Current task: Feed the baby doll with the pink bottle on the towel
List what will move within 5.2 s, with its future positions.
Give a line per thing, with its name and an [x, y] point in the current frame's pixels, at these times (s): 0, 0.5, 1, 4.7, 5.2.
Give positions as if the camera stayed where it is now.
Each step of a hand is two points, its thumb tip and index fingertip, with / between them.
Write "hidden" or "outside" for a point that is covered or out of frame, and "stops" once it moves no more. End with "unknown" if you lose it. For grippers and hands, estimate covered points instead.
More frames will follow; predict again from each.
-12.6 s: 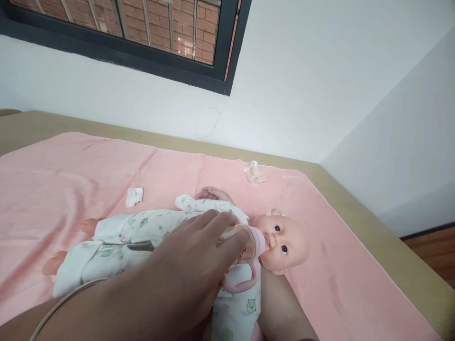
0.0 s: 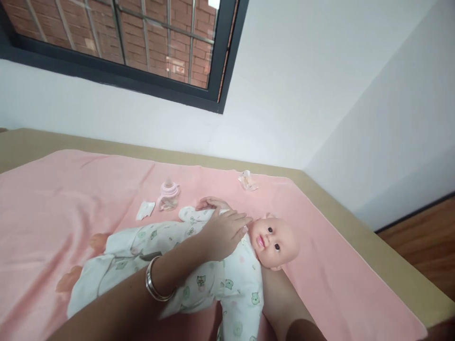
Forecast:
left hand: [246, 233]/[249, 221] [245, 233]/[242, 228] [247, 237]/[243, 232] [200, 260]/[213, 234] [201, 258]/[213, 232]

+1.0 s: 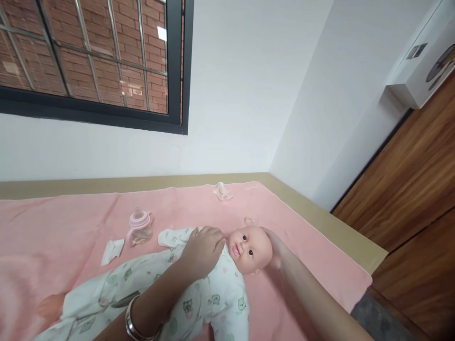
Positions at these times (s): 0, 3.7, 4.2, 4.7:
left hand: [227, 244]/[224, 241] [183, 282]/[194, 251] [184, 279]/[193, 249] [194, 270]/[197, 243]
right hand: [249, 226]/[239, 238] [249, 190]/[252, 182] [249, 216]/[247, 207] [262, 226]/[258, 226]

